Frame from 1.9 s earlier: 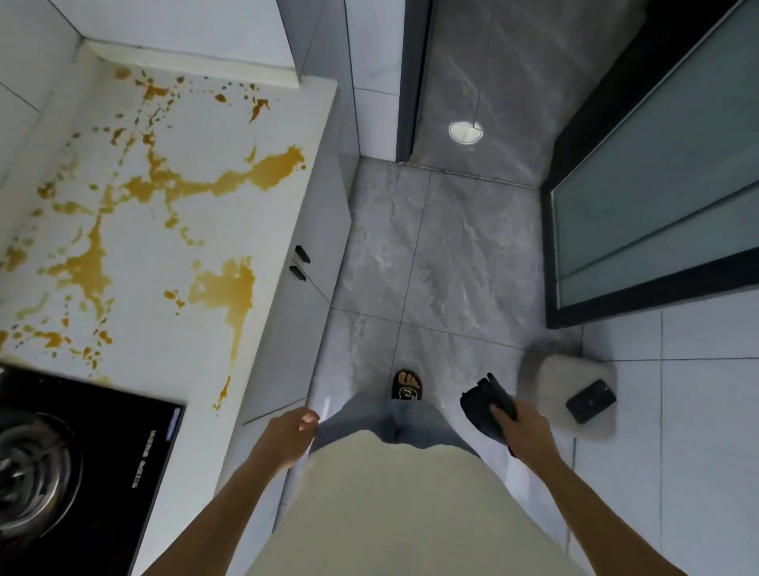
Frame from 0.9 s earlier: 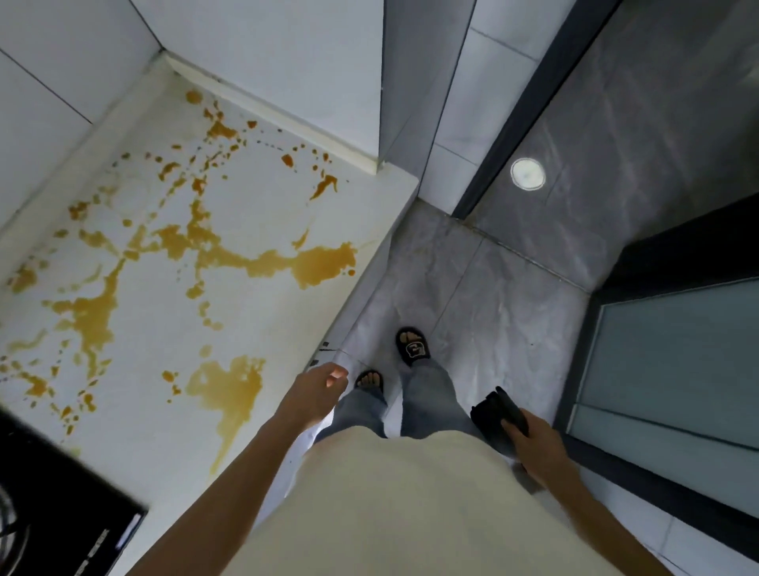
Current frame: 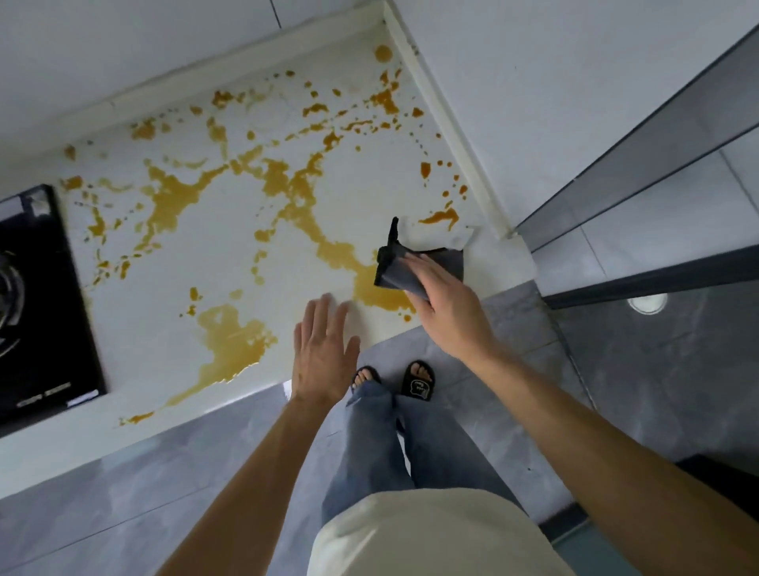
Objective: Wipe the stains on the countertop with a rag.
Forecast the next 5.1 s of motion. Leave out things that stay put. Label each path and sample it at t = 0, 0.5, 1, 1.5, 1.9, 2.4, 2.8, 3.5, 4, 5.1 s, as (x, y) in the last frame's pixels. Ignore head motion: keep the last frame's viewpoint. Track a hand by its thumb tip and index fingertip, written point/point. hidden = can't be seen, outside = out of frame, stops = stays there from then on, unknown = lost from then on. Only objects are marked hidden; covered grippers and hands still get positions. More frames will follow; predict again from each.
dark gray rag: (415, 267) (395, 260) (451, 264) (418, 276) (433, 184) (343, 222) (358, 250) (416, 219) (392, 185) (368, 206)
left hand: (352, 338)/(344, 307) (354, 340)/(333, 307) (351, 338)/(325, 306) (352, 335)/(326, 304) (351, 339)/(325, 306) (352, 339)/(326, 305) (351, 338)/(327, 305) (353, 340)/(328, 308) (356, 336)/(326, 302) (361, 321)/(326, 302)
right hand: (412, 287)/(408, 259) (360, 288)/(369, 251) (422, 293)/(428, 255) (392, 306)/(392, 266) (406, 205)/(415, 171) (318, 252)/(314, 216) (329, 280)/(329, 243) (393, 248)/(391, 213) (373, 216)/(367, 183) (356, 241)/(342, 210)

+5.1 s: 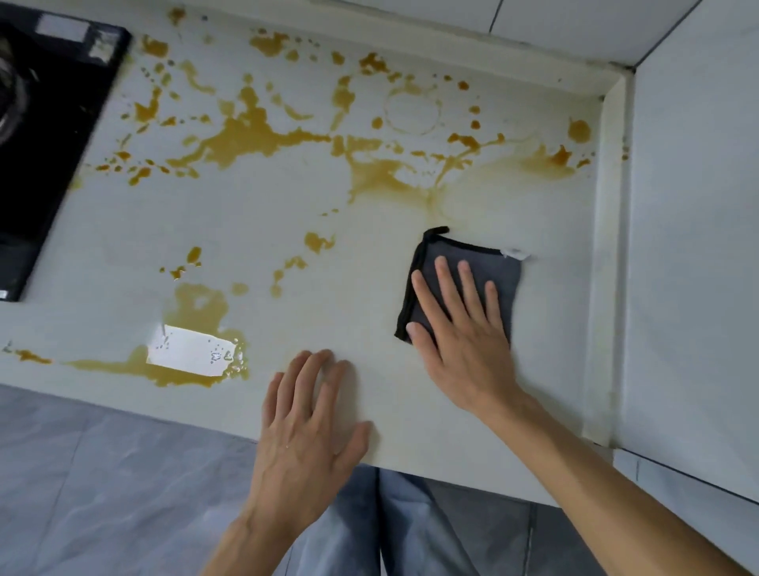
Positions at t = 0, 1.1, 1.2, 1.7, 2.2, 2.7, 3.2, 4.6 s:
dark gray rag: (459, 292) (374, 259) (358, 256) (453, 249) (455, 220) (497, 177) (544, 156) (514, 181)
left hand: (360, 421)/(335, 367) (362, 421)/(340, 368) (361, 421)/(339, 367) (363, 421)/(339, 366) (367, 408)/(349, 361) (415, 312)/(398, 268) (417, 320)/(401, 269) (416, 313)/(399, 266)
right hand: (417, 322)/(425, 275) (335, 291)/(342, 244) (319, 290)/(323, 243) (414, 278)/(421, 232) (417, 246)/(423, 203) (450, 191)/(472, 153) (495, 168)/(516, 131) (520, 226)/(516, 208)

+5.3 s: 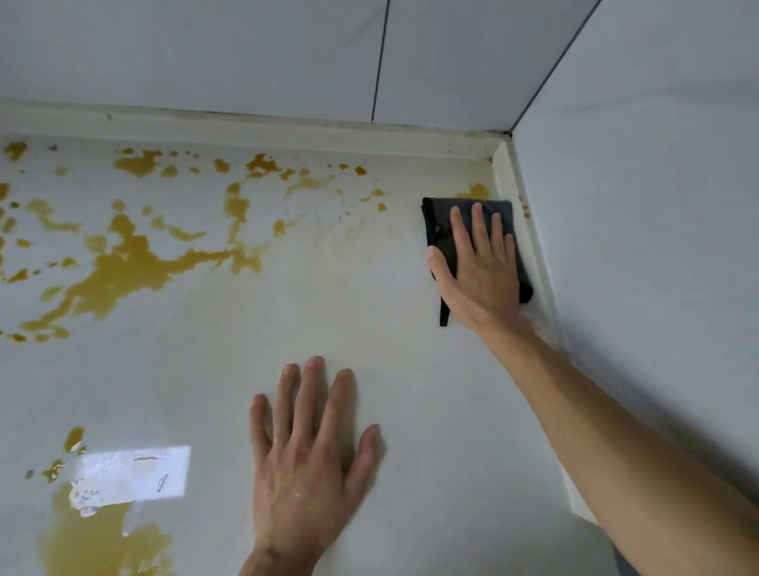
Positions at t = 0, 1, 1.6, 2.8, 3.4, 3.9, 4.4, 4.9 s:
dark gray rag: (474, 249) (329, 251) (353, 268) (211, 309) (191, 261) (242, 185) (192, 191) (148, 250)
right hand: (436, 250)/(460, 212) (308, 286)/(292, 238) (342, 305)/(311, 262) (236, 352)/(171, 332) (200, 296)/(145, 269) (231, 215)/(199, 176) (175, 218)/(146, 179) (128, 280)/(93, 236)

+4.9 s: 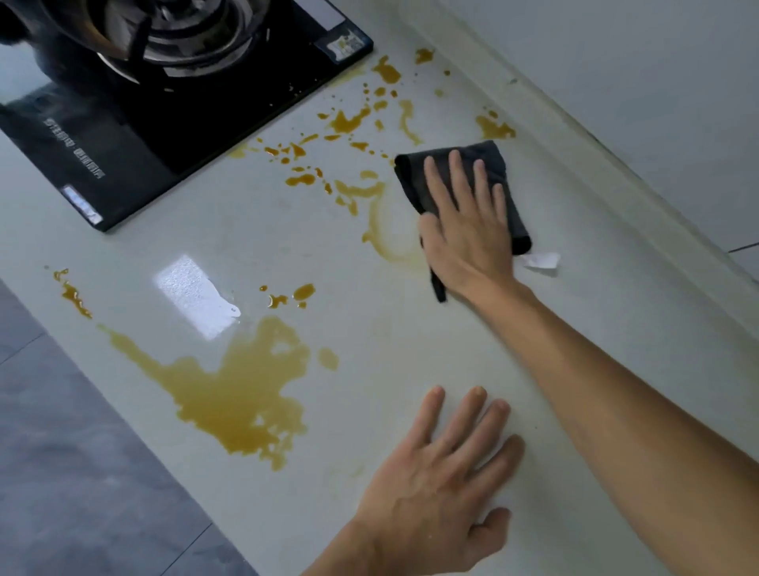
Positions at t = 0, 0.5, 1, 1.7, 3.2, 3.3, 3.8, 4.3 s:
dark gray rag: (461, 203) (407, 225) (422, 283) (422, 282) (585, 114) (586, 88) (432, 290) (447, 275)
left hand: (489, 505)/(498, 437) (456, 502)/(458, 437) stops
right hand: (431, 213)/(433, 160) (380, 246)/(375, 189) (372, 330)/(377, 269) (346, 303)/(381, 291) outside outside (367, 296)/(390, 305) (437, 262)/(443, 211)

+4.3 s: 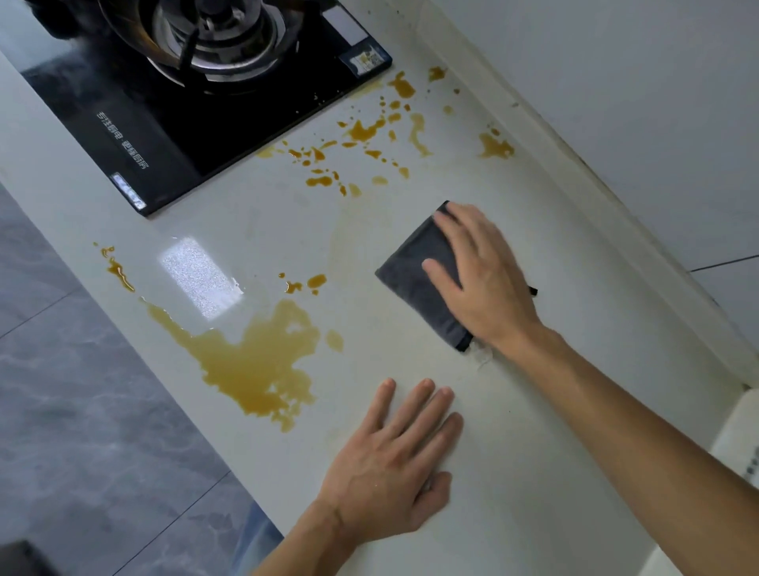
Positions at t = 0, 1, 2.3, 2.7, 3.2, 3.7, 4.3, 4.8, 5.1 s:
dark gray rag: (441, 273) (443, 188) (352, 161) (346, 137) (314, 158) (317, 161) (369, 310) (349, 325) (265, 348)
left hand: (438, 467)/(444, 414) (426, 405)/(420, 348) (428, 409)/(421, 351) (429, 408)/(420, 351) (426, 410)/(419, 352) (429, 409)/(419, 354) (382, 526)/(383, 452) (385, 516)/(382, 452) (386, 517)/(382, 457)
right hand: (433, 261)/(442, 217) (422, 199)/(417, 161) (338, 193)/(319, 147) (311, 143)/(329, 100) (278, 165)/(296, 120) (285, 172)/(291, 129) (340, 331)/(344, 279) (323, 357)/(316, 303) (250, 387)/(220, 342)

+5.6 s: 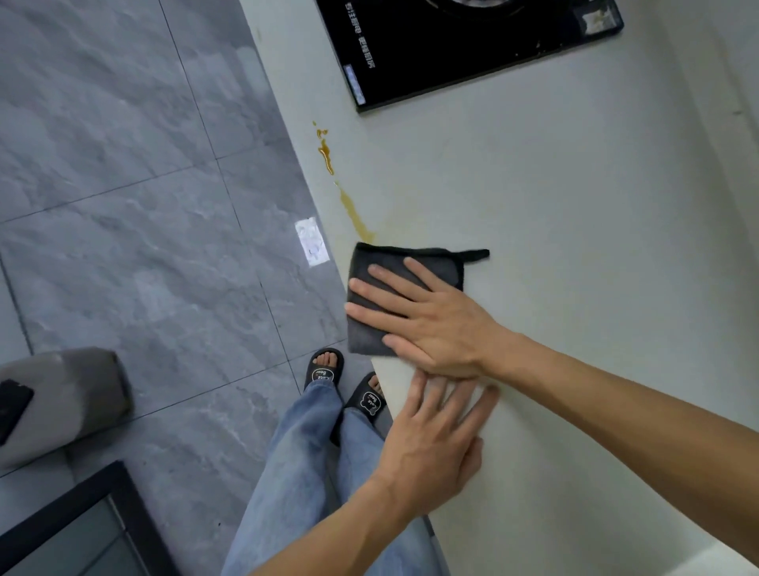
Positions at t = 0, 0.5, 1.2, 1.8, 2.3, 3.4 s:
dark gray rag: (403, 299) (431, 260) (416, 199) (427, 186) (431, 148) (474, 138)
left hand: (470, 434)/(482, 383) (468, 436)/(482, 384) (435, 348)/(446, 304) (435, 352)/(447, 305) (432, 347)/(445, 303) (428, 326)/(433, 272)
right hand: (390, 330)/(356, 297) (410, 293)/(391, 249) (425, 182)/(447, 136) (444, 129)/(467, 144) (386, 202)/(400, 184) (435, 156)/(467, 114)

